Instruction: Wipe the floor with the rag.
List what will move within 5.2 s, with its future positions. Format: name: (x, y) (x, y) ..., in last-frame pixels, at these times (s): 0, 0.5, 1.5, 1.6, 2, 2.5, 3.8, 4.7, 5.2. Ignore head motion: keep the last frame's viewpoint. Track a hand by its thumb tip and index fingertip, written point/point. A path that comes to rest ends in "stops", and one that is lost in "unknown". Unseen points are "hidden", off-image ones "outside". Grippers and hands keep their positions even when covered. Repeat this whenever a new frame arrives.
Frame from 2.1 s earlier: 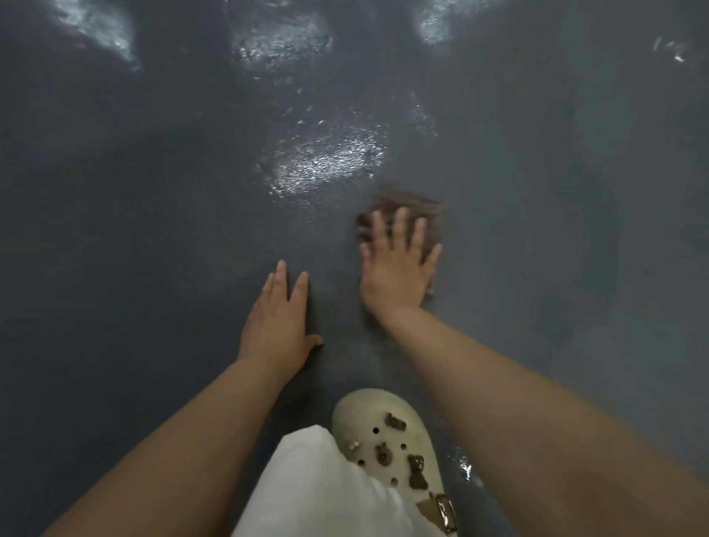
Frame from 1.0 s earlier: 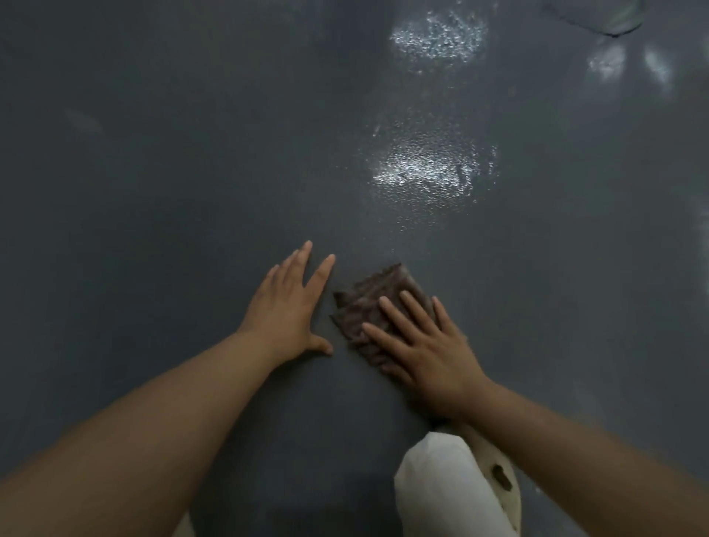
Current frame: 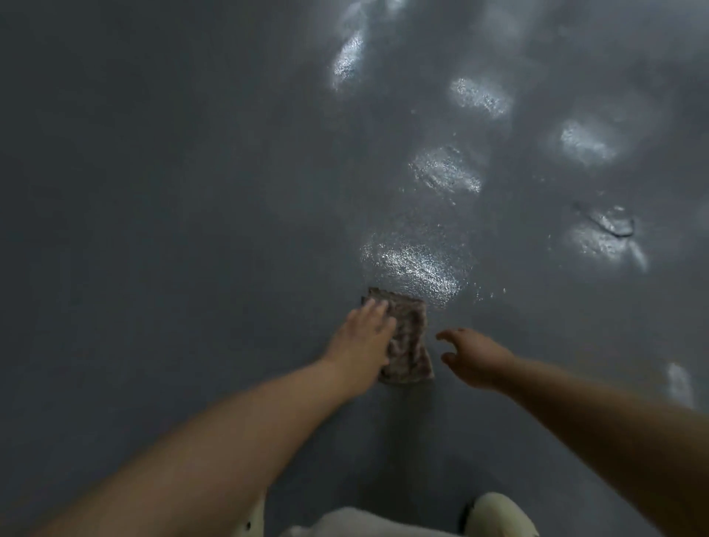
brown rag: (399, 337) (356, 294) (266, 316) (220, 312) (170, 362) (249, 346) (297, 399) (404, 359) (381, 407)
left hand: (387, 351)/(393, 308) (394, 337)/(397, 296) (296, 350)/(296, 307) (256, 342)/(251, 300) (237, 371)/(213, 337) (277, 395)/(268, 336) (288, 400)/(306, 357) (311, 394)/(318, 334) (313, 364)/(324, 325)
right hand: (441, 350)/(435, 329) (408, 358)/(420, 330) (363, 376)/(379, 337) (368, 377)/(379, 338) (365, 384)/(377, 341) (374, 389)/(378, 345) (348, 443)/(352, 398) (385, 385)/(402, 354) (354, 441)/(366, 409)

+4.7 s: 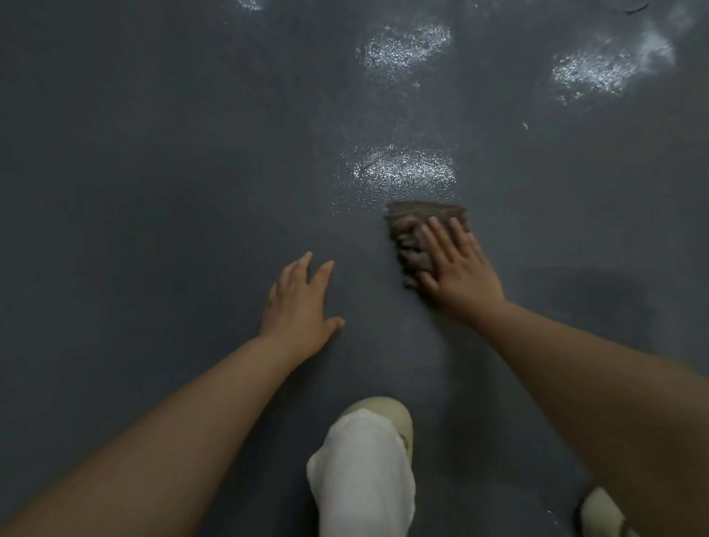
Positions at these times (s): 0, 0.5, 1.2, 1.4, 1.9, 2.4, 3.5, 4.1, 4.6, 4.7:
brown rag: (427, 241) (420, 297) (374, 203) (366, 179) (471, 133) (339, 176) (404, 265) (527, 244) (442, 324) (489, 307)
left hand: (343, 310)/(326, 248) (333, 281)/(328, 238) (364, 270)/(332, 211) (377, 281)/(338, 213) (378, 284)/(348, 220) (379, 286)/(351, 228) (365, 283)/(348, 225) (376, 291)/(347, 226) (381, 297)/(374, 234) (401, 316)/(401, 250)
right hand: (417, 274)/(423, 239) (404, 338)/(405, 305) (353, 238)/(350, 197) (336, 209)/(333, 170) (447, 148)/(457, 120) (315, 199)/(304, 173) (375, 301)/(373, 275) (493, 263)/(507, 229) (454, 366)/(437, 339) (496, 349)/(482, 326)

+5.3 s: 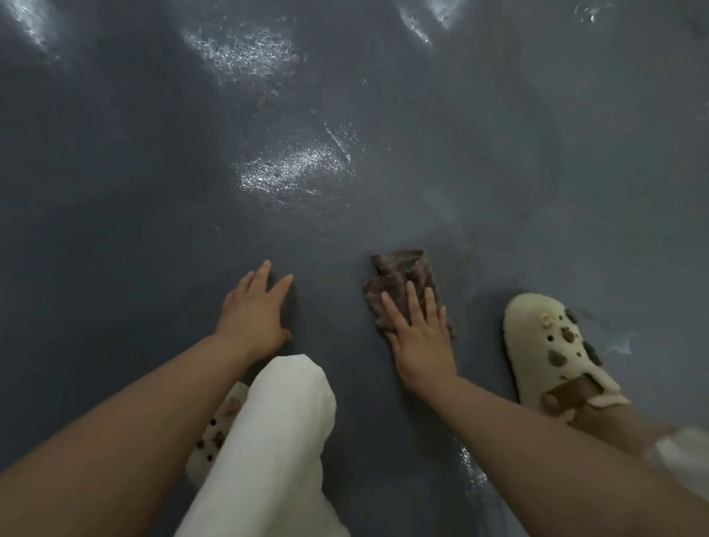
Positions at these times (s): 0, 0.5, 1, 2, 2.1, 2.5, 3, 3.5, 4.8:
brown rag: (407, 293) (395, 313) (403, 177) (470, 299) (468, 291) (461, 180) (412, 201) (444, 161) (544, 310)
left hand: (291, 328)/(289, 266) (332, 307)/(336, 244) (374, 285)/(372, 209) (378, 293)/(380, 219) stops
right hand: (383, 327)/(383, 293) (368, 346)/(373, 307) (380, 196)/(382, 165) (431, 315)/(449, 292) (427, 303)/(441, 278) (432, 189)/(439, 162) (390, 230)/(382, 210) (429, 181)/(431, 151) (508, 318)/(522, 306)

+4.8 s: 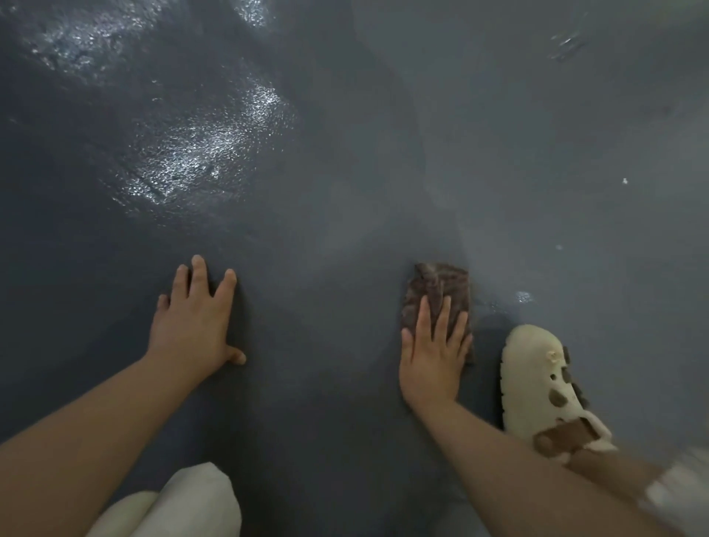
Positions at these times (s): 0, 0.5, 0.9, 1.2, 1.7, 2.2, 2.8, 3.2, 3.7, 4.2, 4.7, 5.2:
brown rag: (436, 310) (455, 252) (493, 344) (493, 271) (321, 312) (412, 312) (232, 437) (219, 432) (214, 370) outside outside outside
left hand: (248, 353)/(228, 263) (323, 354)/(354, 307) (320, 356)/(354, 309) (314, 358)/(330, 295) (252, 389)/(241, 312) (235, 452)/(228, 371) outside/(110, 484) outside/(97, 466) (269, 401)/(235, 348) (46, 492)/outside outside outside
right hand: (401, 331)/(417, 307) (436, 274)/(444, 240) (460, 347)/(488, 329) (456, 268)/(481, 249) (308, 364)/(299, 330) (369, 325)/(391, 290) (291, 472)/(264, 423) (262, 461)/(246, 411) (268, 404)/(239, 358) (164, 436)/(132, 386) (157, 433)/(144, 375) (155, 439)/(142, 377)

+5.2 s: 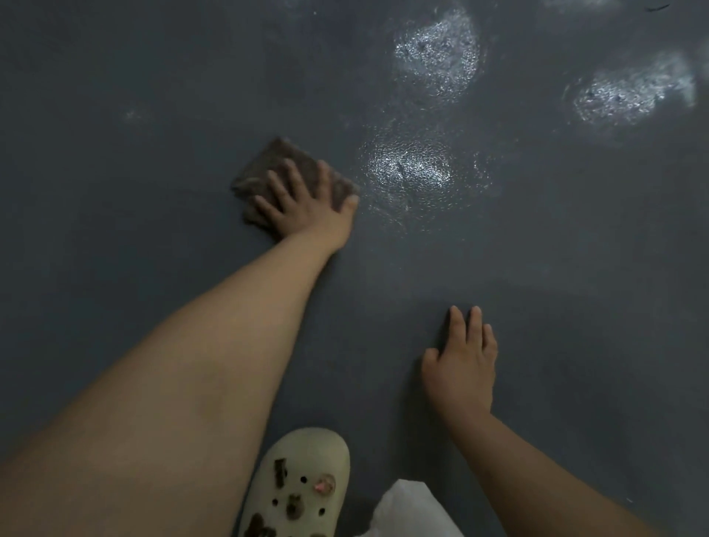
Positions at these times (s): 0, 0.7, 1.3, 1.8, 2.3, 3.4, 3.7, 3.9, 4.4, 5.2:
brown rag: (292, 187) (163, 187) (369, 320) (197, 337) (157, 348) (311, 348) (319, 363) (321, 364) (496, 370) (540, 372)
left hand: (354, 193)/(318, 159) (221, 195)/(183, 164) (405, 380)/(420, 337) (222, 376)/(228, 329) (208, 363)/(180, 312) (353, 396)/(345, 338) (284, 378)/(292, 337) (279, 394)/(294, 343) (318, 411)/(347, 359) (447, 384)/(515, 346)
right hand: (436, 346)/(459, 302) (378, 319)/(378, 268) (406, 345)/(414, 302) (325, 374)/(318, 315) (239, 375)/(237, 320) (322, 343)/(333, 304) (273, 401)/(298, 347) (273, 400)/(290, 338) (477, 383)/(499, 348) (517, 386)/(529, 351)

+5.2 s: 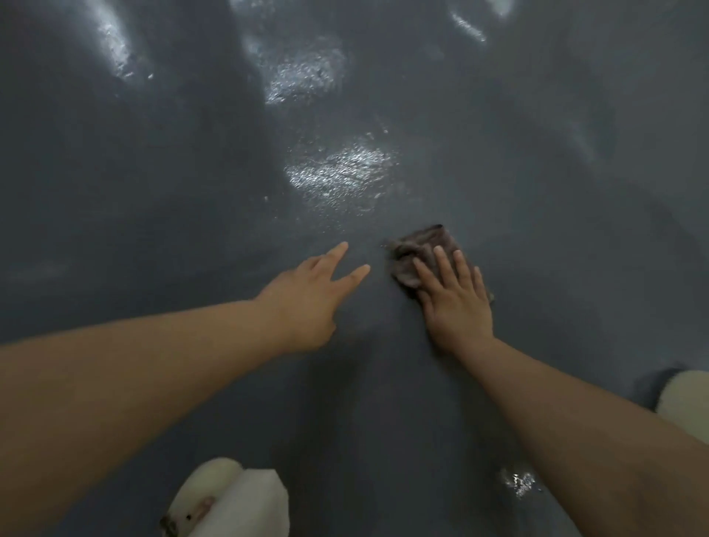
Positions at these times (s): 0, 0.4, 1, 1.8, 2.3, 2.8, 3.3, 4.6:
brown rag: (432, 266) (470, 325) (553, 268) (645, 318) (689, 417) (491, 331) (521, 305) (327, 457)
left hand: (337, 312)/(371, 254) (424, 315)/(439, 250) (471, 362)/(469, 290) (513, 433)/(493, 335) (515, 432)/(492, 333) (436, 381)/(436, 333) (398, 489)/(346, 385) outside/(273, 493)
right hand: (420, 286)/(419, 255) (440, 356)/(441, 322) (535, 285)/(538, 254) (619, 333)/(631, 303) (643, 410)/(675, 393) (467, 360)/(464, 326) (503, 324)/(503, 291) (365, 473)/(347, 439)

